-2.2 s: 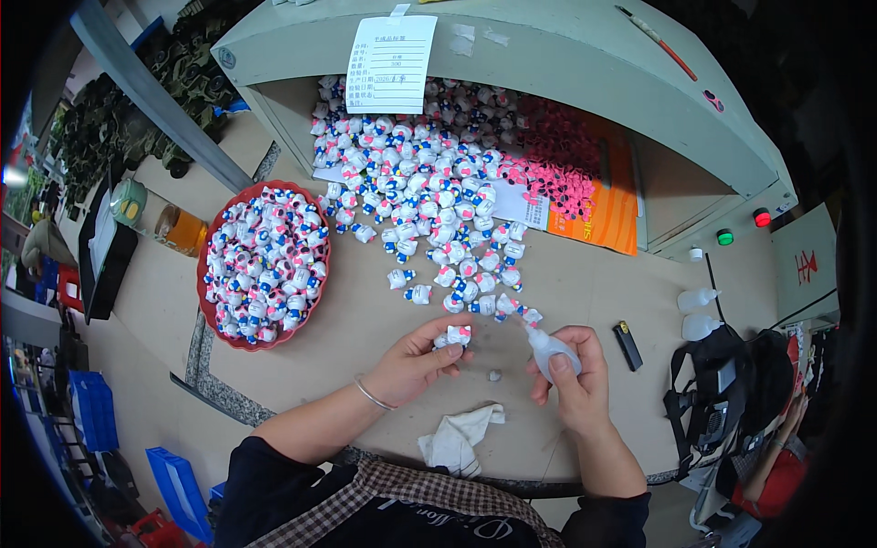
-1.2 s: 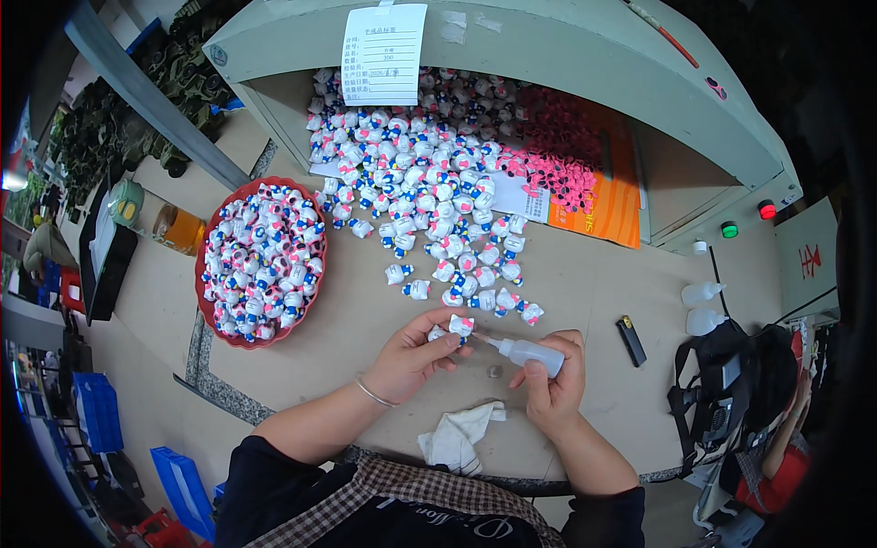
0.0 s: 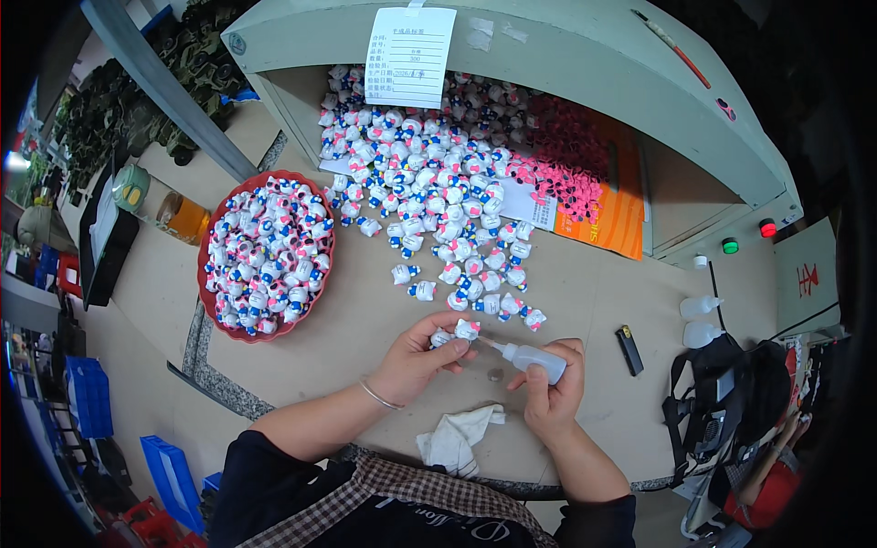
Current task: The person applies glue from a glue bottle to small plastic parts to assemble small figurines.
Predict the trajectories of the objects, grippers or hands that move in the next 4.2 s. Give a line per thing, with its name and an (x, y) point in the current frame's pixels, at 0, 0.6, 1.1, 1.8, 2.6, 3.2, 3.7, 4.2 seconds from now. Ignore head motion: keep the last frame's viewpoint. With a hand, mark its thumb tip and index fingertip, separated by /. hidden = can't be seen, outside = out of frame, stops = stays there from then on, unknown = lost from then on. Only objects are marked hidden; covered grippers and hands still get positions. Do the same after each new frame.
translucent glue bottle: (536, 362) (532, 363) (558, 343) (581, 217) (518, 356) (513, 354) (510, 357) (522, 349)
white cat figurine: (467, 330) (470, 331) (469, 332) (469, 335) (480, 348) (475, 348) (473, 345) (318, 248)
white cat figurine: (440, 338) (442, 340) (442, 340) (443, 340) (450, 352) (447, 351) (447, 347) (342, 286)
left hand: (461, 344)/(467, 317) (463, 347)/(468, 318) (463, 348)/(467, 318) (463, 351)/(468, 321) (471, 363)/(483, 334) (465, 357)/(478, 333) (461, 353)/(476, 332) (317, 263)/(342, 243)
right hand: (532, 365)/(541, 350) (530, 367)/(537, 351) (558, 351)/(567, 336) (583, 223)/(589, 214) (493, 362)/(498, 356) (481, 359)/(485, 346) (478, 355)/(486, 343) (501, 355)/(509, 326)

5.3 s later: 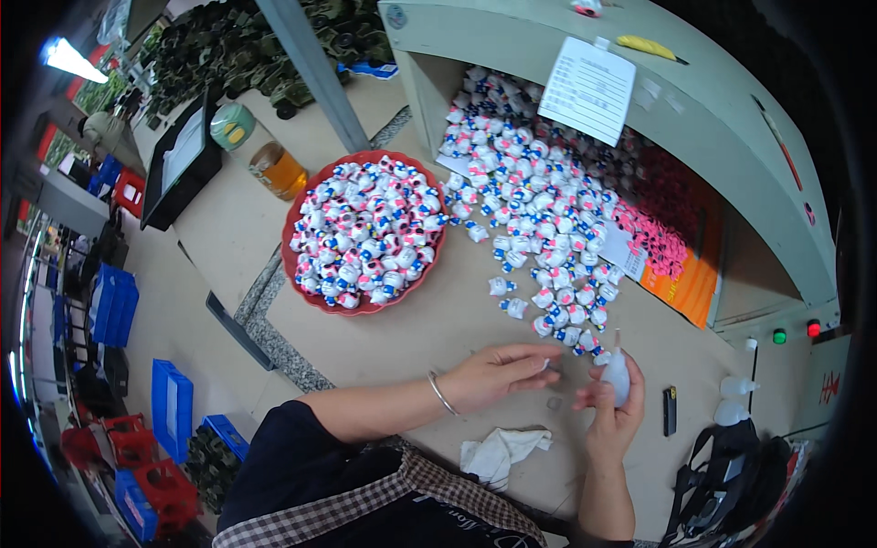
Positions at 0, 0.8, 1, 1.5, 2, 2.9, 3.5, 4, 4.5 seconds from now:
translucent glue bottle: (615, 377) (602, 399) (599, 398) (597, 397) (599, 399) (594, 397) (628, 384) (646, 291) (652, 318)
right hand: (601, 381)/(622, 354) (597, 400)/(607, 386) (595, 401)/(605, 386) (592, 397)/(602, 385) (594, 399)/(605, 388) (589, 400)/(599, 387) (621, 388)/(632, 377) (649, 302)/(659, 280) (649, 319)/(652, 307)

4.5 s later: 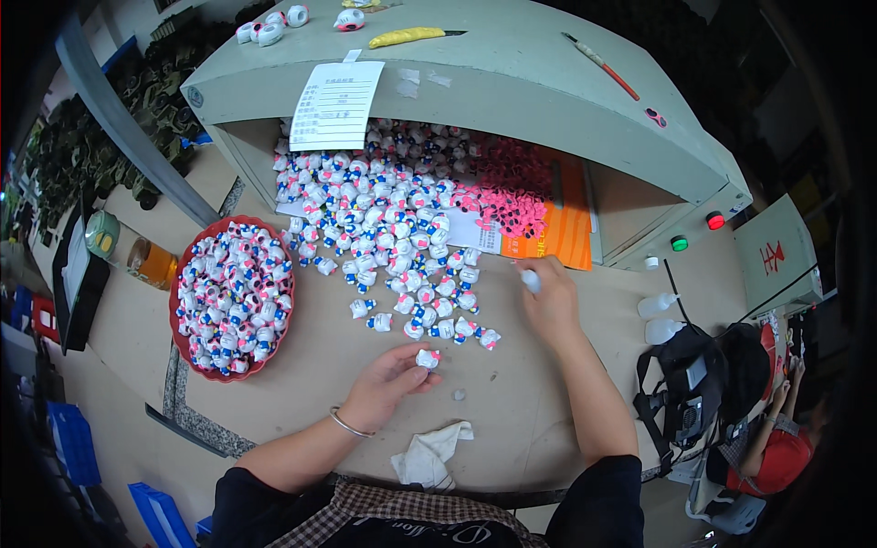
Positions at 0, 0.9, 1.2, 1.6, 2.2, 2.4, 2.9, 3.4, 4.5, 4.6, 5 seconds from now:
translucent glue bottle: (530, 279) (473, 364) (475, 375) (473, 377) (493, 364) (488, 351) (491, 344) (505, 344) (491, 373) stops
white cat figurine: (428, 359) (432, 362) (434, 369) (434, 372) (285, 296) hidden hidden hidden hidden hidden hidden
white cat figurine: (380, 322) (380, 322) (380, 322) (380, 322) (380, 322) (380, 322) (402, 345) (422, 365) (419, 353) stops
white cat figurine: (362, 308) (362, 308) (362, 308) (362, 308) (362, 308) (362, 308) (386, 347) (408, 381) (398, 383) stops
small pink and black plastic part: (513, 262) (432, 369) (437, 374) (441, 377) hidden hidden hidden hidden hidden hidden hidden
left hand: (421, 371)/(427, 345) (423, 375)/(432, 350) (424, 378)/(435, 354) (422, 382)/(434, 356) (304, 314)/(321, 288) (321, 319)/(325, 289) (381, 312)/(373, 299) (411, 354)/(428, 347) (407, 360)/(417, 340) stops
right hand: (527, 282)/(526, 270) (442, 368)/(445, 357) (442, 377)/(444, 365) (441, 380)/(446, 370) (469, 365)/(475, 341) (471, 360)/(479, 330) (479, 351)/(485, 320) (504, 344)/(505, 328) (486, 377)/(494, 360) stops

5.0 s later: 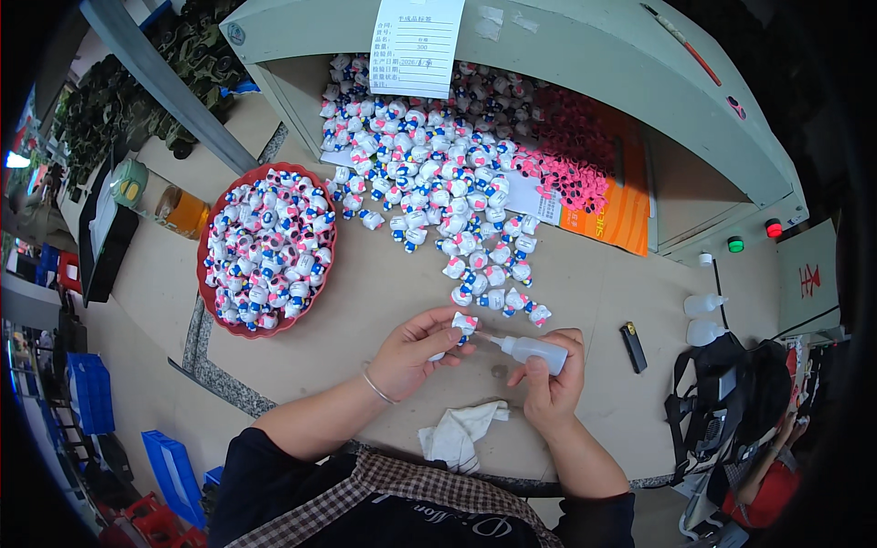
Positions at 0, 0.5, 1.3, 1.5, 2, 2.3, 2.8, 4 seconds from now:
translucent glue bottle: (537, 353) (541, 354) (538, 353) (535, 357) (562, 341) (604, 281) (558, 244) (517, 344)
small pink and black plastic part: hidden hidden hidden hidden hidden hidden (578, 213) (474, 344)
left hand: (450, 331)/(462, 310) (449, 332)/(459, 308) (458, 342)/(466, 312) (460, 343)/(466, 312) (457, 343)/(463, 313) (458, 344)/(465, 314) (456, 344)/(463, 317) (464, 349)/(471, 321)
right hand: (534, 358)/(540, 340) (536, 358)/(544, 342) (534, 357)/(543, 341) (530, 361)/(539, 345) (558, 344)/(569, 329) (578, 275)/(585, 255) (568, 249)/(572, 223) (484, 344)/(484, 333)

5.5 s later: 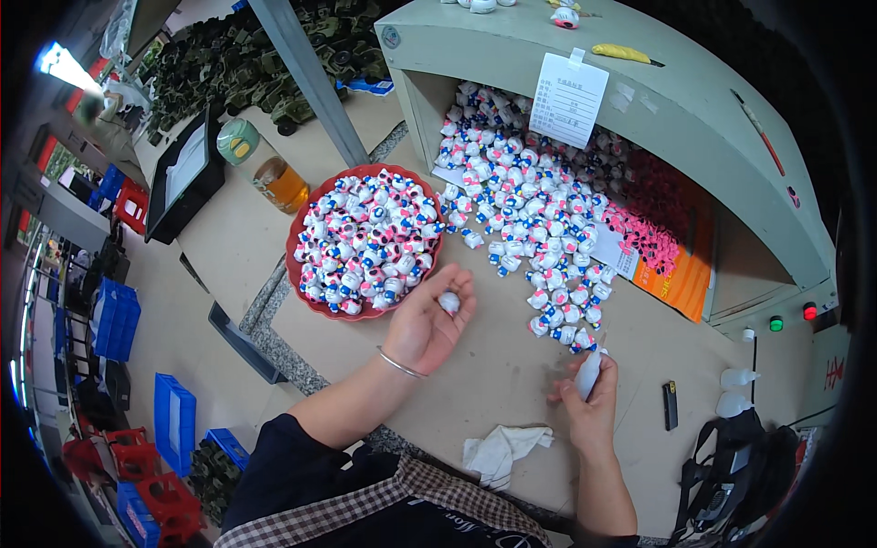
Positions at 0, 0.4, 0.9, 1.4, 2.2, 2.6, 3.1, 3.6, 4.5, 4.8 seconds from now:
translucent glue bottle: (588, 373) (606, 373) (600, 369) (620, 394) (594, 387) (596, 385) (595, 389) (595, 387) (591, 390) (598, 390)
white cat figurine: (449, 303) (534, 362) (531, 367) (532, 354) stops
left hand: (440, 275)/(457, 266) (529, 361)/(543, 345) (529, 372)/(540, 350) (527, 362)/(541, 336) (523, 359)/(539, 334) (525, 361)/(539, 336) stops
right hand: (571, 374)/(582, 349) (594, 373)/(602, 347) (589, 373)/(598, 346) (619, 398)/(624, 382) (589, 390)/(599, 376) (592, 389)/(599, 375) (591, 390)/(600, 379) (591, 387)/(600, 376) (586, 391)/(597, 379) (593, 392)/(603, 379)

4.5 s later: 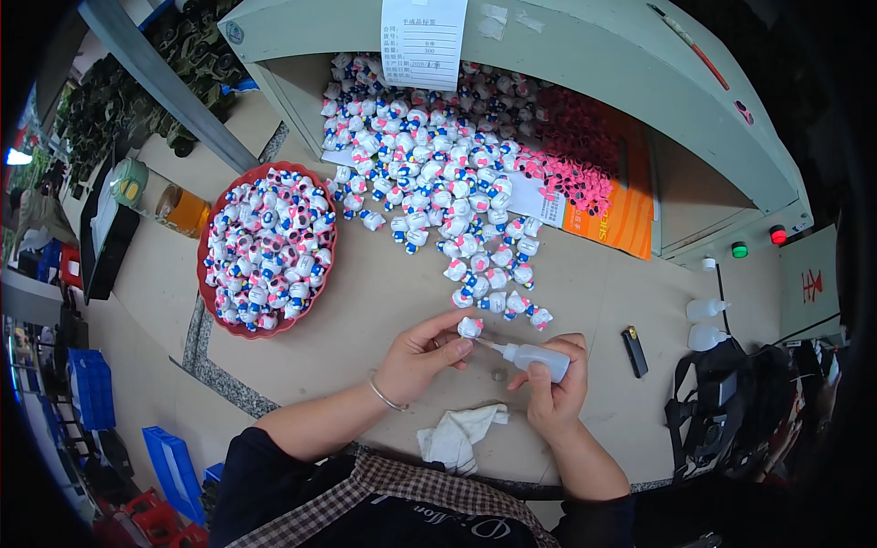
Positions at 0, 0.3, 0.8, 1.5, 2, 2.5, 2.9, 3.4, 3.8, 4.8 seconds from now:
translucent glue bottle: (539, 360) (547, 359) (619, 274) (608, 315) (525, 353) (519, 360) (513, 361) (559, 343) (574, 329) (528, 343)
white cat figurine: (470, 327) (470, 327) (469, 332) (472, 331) (479, 342) (479, 344) (475, 345) hidden hidden hidden
small pink and black plastic part: hidden hidden hidden (569, 298) (479, 351) (481, 351) (481, 351) hidden hidden hidden
handful of white cat figurines: (478, 296) (478, 296) (478, 296) (478, 296) (478, 296) (478, 296) (478, 296) (478, 296) (481, 289) (463, 363)
left hand: (466, 346)/(470, 311) (465, 345)/(470, 310) (465, 349)/(471, 315) (461, 348)/(469, 314) (469, 361)/(481, 328) (465, 351)/(481, 327) (462, 352)/(479, 328) (348, 281)/(355, 253) (491, 317)/(493, 287) (459, 324)/(490, 340)
right hand: (533, 362)/(543, 347) (541, 362)/(551, 346) (599, 268)/(600, 258) (576, 308)/(579, 306) (492, 352)/(496, 351) (486, 357)/(493, 343) (484, 356)/(493, 342) (535, 336)/(551, 309) (553, 327)/(564, 301) (501, 349)/(519, 301)

